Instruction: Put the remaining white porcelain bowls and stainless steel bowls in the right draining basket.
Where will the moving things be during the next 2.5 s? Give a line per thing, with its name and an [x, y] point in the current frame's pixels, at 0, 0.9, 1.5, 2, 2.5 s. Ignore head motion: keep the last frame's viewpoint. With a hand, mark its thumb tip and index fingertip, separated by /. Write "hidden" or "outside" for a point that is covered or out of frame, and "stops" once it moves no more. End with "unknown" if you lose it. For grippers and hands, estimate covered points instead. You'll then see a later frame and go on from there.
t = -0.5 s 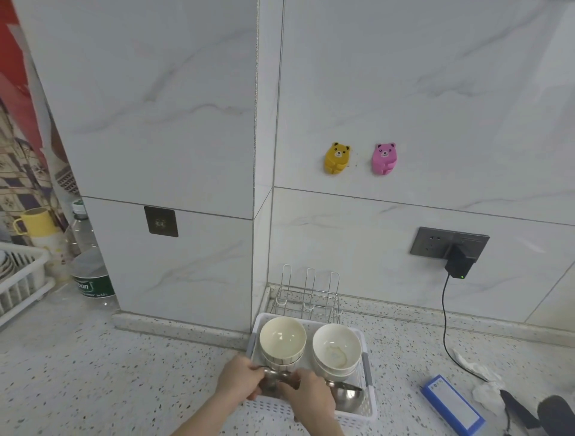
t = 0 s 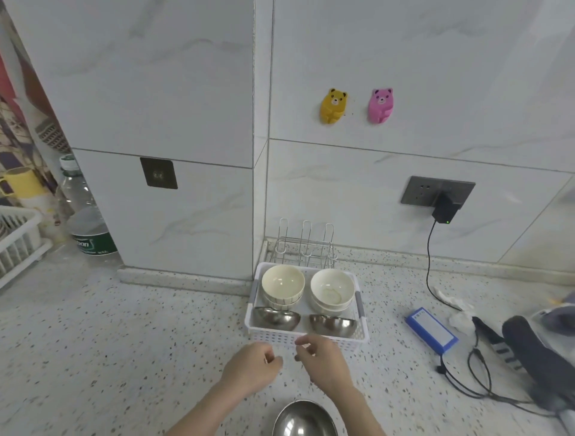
stainless steel bowl: [305, 422] [279, 353] [265, 318] [278, 285] [279, 292]
left hand: [280, 356]/[272, 367] [255, 354]/[255, 366] [243, 295]/[246, 306] [263, 270]/[263, 273] [271, 288]/[267, 279]
right hand: [299, 347]/[293, 343] [305, 363]/[309, 337] [278, 329]/[288, 307] [298, 277]/[298, 284] [290, 282]/[297, 291]

